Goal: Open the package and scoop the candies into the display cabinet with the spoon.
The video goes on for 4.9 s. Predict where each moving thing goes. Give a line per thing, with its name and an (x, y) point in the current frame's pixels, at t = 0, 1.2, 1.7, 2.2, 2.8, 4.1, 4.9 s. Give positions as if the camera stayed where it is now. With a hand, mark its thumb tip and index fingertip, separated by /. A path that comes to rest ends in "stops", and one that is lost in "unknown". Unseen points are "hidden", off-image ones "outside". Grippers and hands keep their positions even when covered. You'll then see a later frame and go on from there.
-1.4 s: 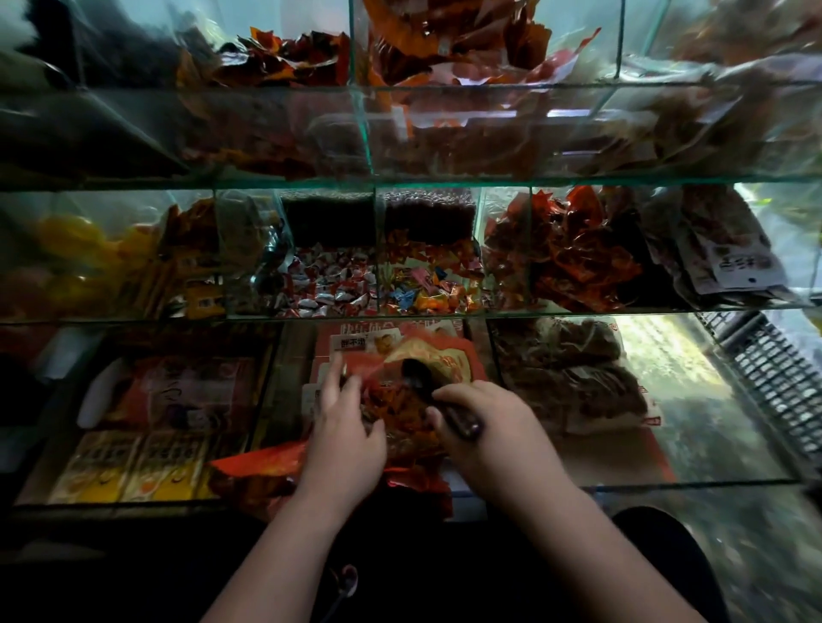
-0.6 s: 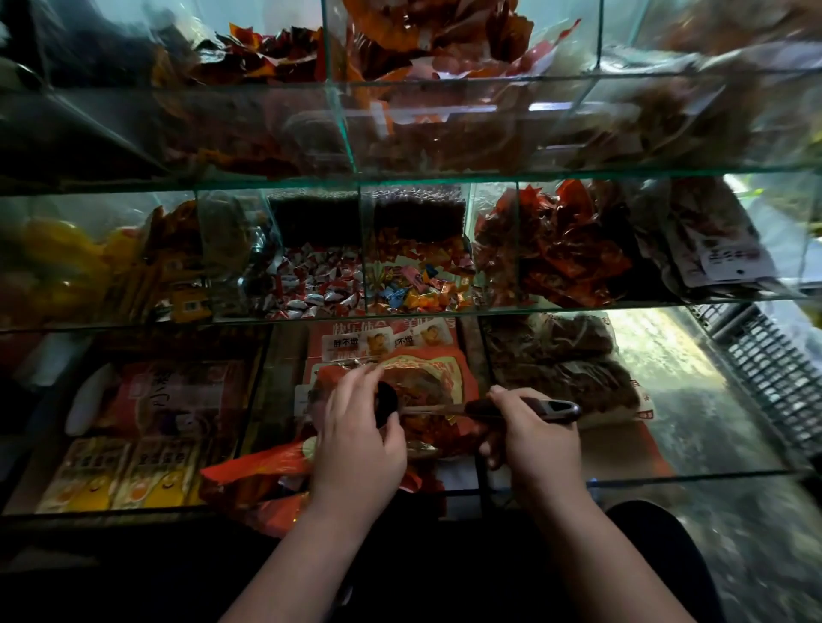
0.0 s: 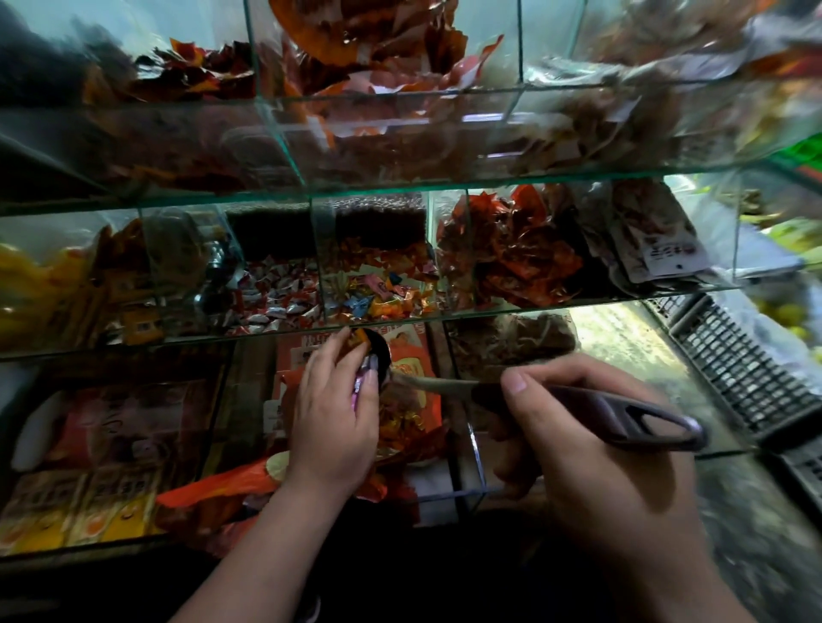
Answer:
black ladle with metal shaft: (478, 392) (429, 422) (389, 393) (423, 409) (461, 409) (437, 440) (406, 405)
red candy bag with clear window: (401, 411) (376, 409) (361, 413) (376, 421) (389, 417) (376, 426) (367, 419)
scoop of wrapped candies: hidden hidden hidden (335, 407) (343, 390) hidden hidden
left hand: (370, 368)/(364, 342) (300, 401)/(304, 393) (335, 427)/(309, 373) (334, 428)/(295, 372) (354, 400)/(325, 359) (321, 417)/(294, 370) (329, 434)/(281, 366)
right hand: (513, 373)/(507, 388) (445, 402)/(446, 413) (378, 388)/(377, 407) (454, 390)/(444, 403) (522, 394)/(504, 402) (459, 449)/(450, 456) (426, 385)/(418, 398)

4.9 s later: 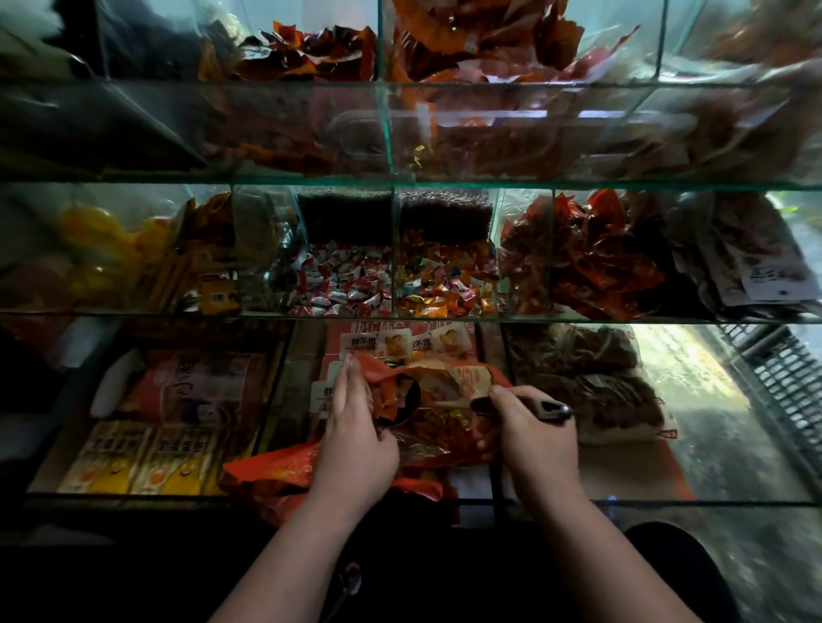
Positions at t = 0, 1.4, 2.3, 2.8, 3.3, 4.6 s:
black ladle with metal shaft: (470, 405) (511, 297) (461, 405) (474, 408) (552, 412) (549, 388)
red candy bag with clear window: (429, 414) (442, 399) (422, 408) (432, 410) (454, 414) (436, 408)
left hand: (388, 423)/(349, 350) (454, 271)/(448, 239) (393, 416)/(375, 374) (398, 425)/(368, 371) (436, 393)/(400, 343) (395, 382)/(379, 343)
right hand: (493, 387)/(483, 399) (513, 328)/(509, 303) (451, 416)/(455, 414) (498, 386)/(491, 403) (634, 393)/(609, 415) (567, 388)/(529, 435)

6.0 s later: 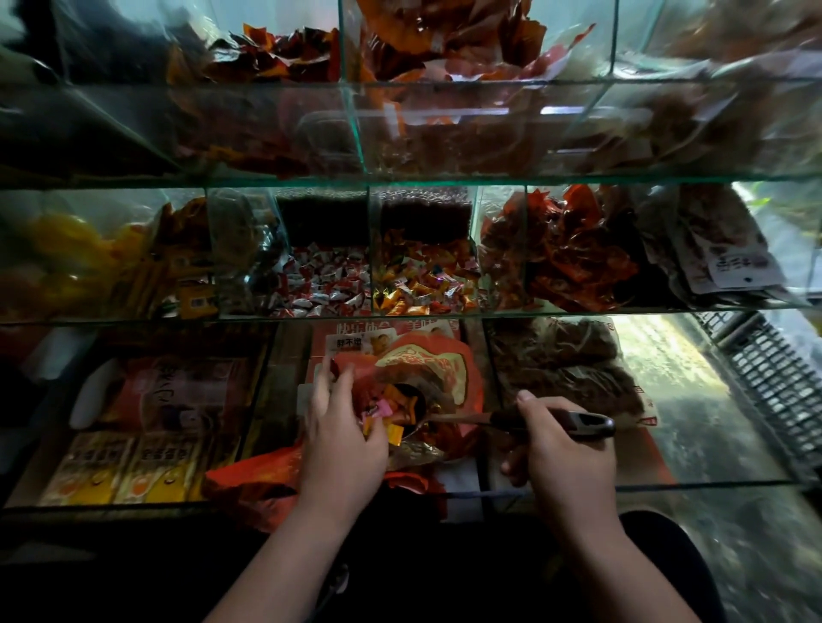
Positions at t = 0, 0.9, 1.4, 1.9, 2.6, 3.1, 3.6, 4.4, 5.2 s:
black ladle with metal shaft: (483, 419) (548, 416) (582, 323) (516, 270) (430, 394) (436, 396) (480, 409) (546, 361) (537, 349)
red candy bag with clear window: (419, 403) (455, 397) (455, 397) (455, 397) (389, 397) (404, 401) (417, 403) (455, 403) (455, 403)
scoop of wrapped candies: (389, 411) (426, 371) (463, 277) hidden hidden hidden hidden hidden hidden
left hand: (381, 410)/(353, 358) (440, 389)/(417, 359) (452, 286)/(445, 258) (438, 283)/(436, 273) (349, 394)/(340, 351) (365, 403)/(352, 348) (369, 404)/(343, 354) (424, 322)/(409, 281) (403, 308)/(393, 285)
right hand: (523, 390)/(510, 412) (618, 377)/(586, 407) (664, 309)/(634, 329) (508, 288)/(506, 276) (413, 409)/(419, 395) (440, 396)/(432, 406) (524, 389)/(515, 404) (605, 369)/(596, 360) (514, 378)/(529, 362)

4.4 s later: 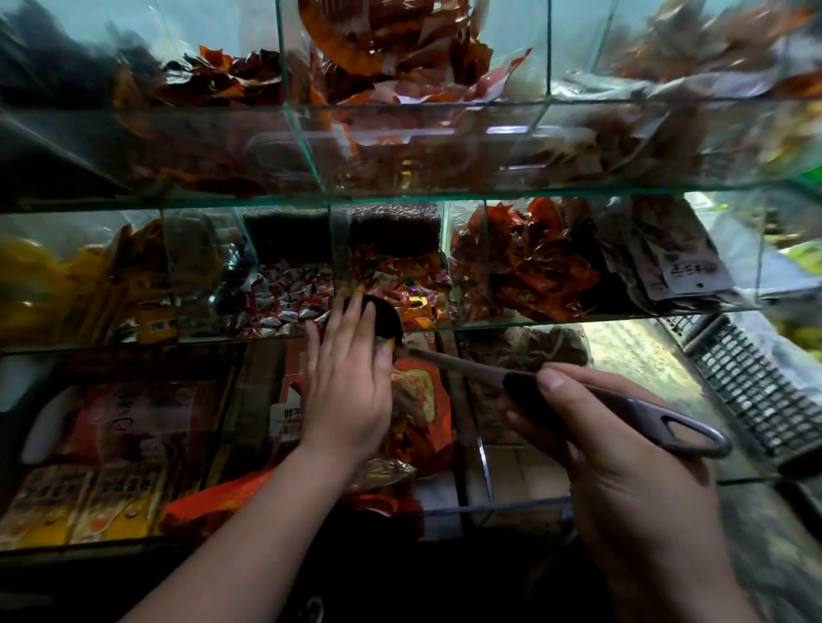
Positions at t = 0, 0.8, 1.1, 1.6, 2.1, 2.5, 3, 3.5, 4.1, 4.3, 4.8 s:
black ladle with metal shaft: (495, 376) (491, 364) (448, 429) (379, 422) (416, 414) (442, 428) (482, 420) (489, 302) (495, 380) (493, 433) (388, 427)
red candy bag with clear window: (406, 424) (406, 424) (368, 434) (352, 425) (371, 434) (373, 437) (380, 438) (380, 438) (380, 438) (369, 447) (348, 422)
scoop of wrapped candies: hidden hidden hidden hidden (341, 425) (336, 426) (364, 392) (409, 277) hidden hidden hidden
left hand: (384, 339)/(370, 298) (363, 326)/(353, 303) (327, 419)/(317, 389) (336, 436)/(304, 385) (341, 444)/(313, 387) (346, 435)/(308, 387) (371, 395)/(350, 352) (402, 265)/(374, 221) (361, 344)/(343, 303) (328, 401)/(330, 377) (333, 447)/(304, 379)
right hand: (549, 384)/(544, 373) (466, 395)/(486, 377) (461, 451)/(454, 439) (372, 428)/(373, 425) (437, 399)/(433, 405) (479, 410)/(476, 425) (530, 423)/(522, 419) (525, 299)/(520, 302) (613, 524)/(491, 374) (527, 483)/(489, 427) (377, 437)/(378, 427)

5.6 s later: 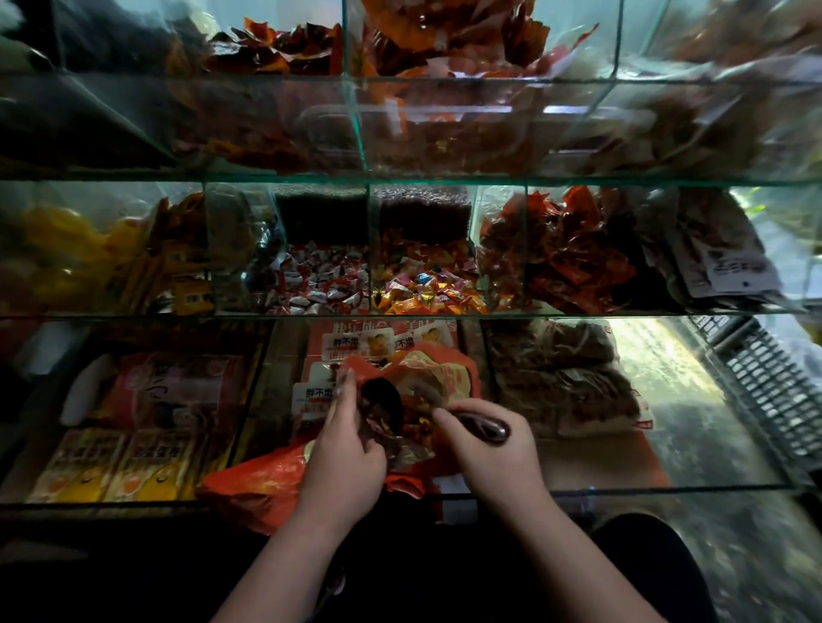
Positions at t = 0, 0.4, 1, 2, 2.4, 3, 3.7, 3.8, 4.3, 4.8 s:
black ladle with metal shaft: (434, 414) (469, 411) (495, 421) (530, 416) (576, 401) (533, 285) (544, 413) (502, 422) (447, 404) (428, 410)
red candy bag with clear window: (414, 409) (421, 417) (424, 410) (437, 411) (437, 411) (437, 411) (437, 411) (410, 411) (411, 415) (404, 419)
scoop of wrapped candies: hidden (365, 414) (374, 402) (395, 387) (433, 364) (450, 232) hidden hidden hidden hidden
left hand: (372, 434)/(343, 359) (369, 433)/(336, 368) (383, 391)/(341, 356) (373, 385)/(379, 366) (412, 359)/(417, 340) (440, 260)/(448, 244) (360, 379)/(361, 366) (373, 411)/(361, 384) (379, 424)/(356, 369) (378, 425)/(353, 370)
right hand: (435, 412)/(438, 412) (496, 397)/(493, 407) (535, 409)/(530, 414) (588, 400)/(582, 413) (643, 383)/(630, 395) (567, 278)/(563, 282) (550, 450)/(551, 477) (507, 448)/(505, 444) (442, 396)/(439, 405) (421, 401)/(420, 411)

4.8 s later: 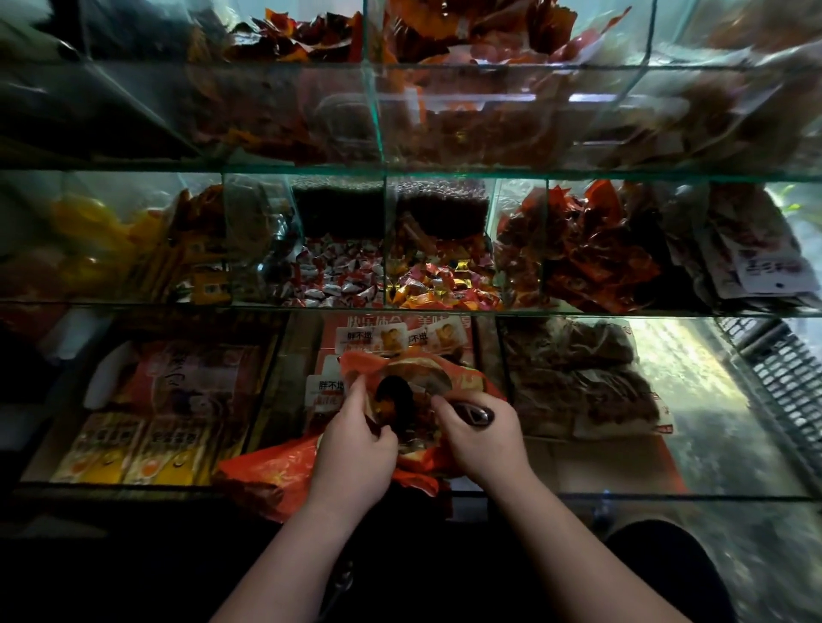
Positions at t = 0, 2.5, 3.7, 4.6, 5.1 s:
black ladle with metal shaft: (439, 406) (609, 326) (475, 432) (480, 389) (517, 383)
red candy bag with clear window: (416, 414) (476, 406) (411, 406) (439, 386) (446, 400)
left hand: (389, 419)/(365, 364) (461, 272)/(457, 239) (364, 410)/(363, 383) (424, 401)/(432, 360) (418, 369)/(407, 342)
right hand: (433, 397)/(432, 407) (632, 324)/(629, 310) (470, 444)/(469, 429) (466, 383)/(465, 386) (528, 374)/(530, 375)

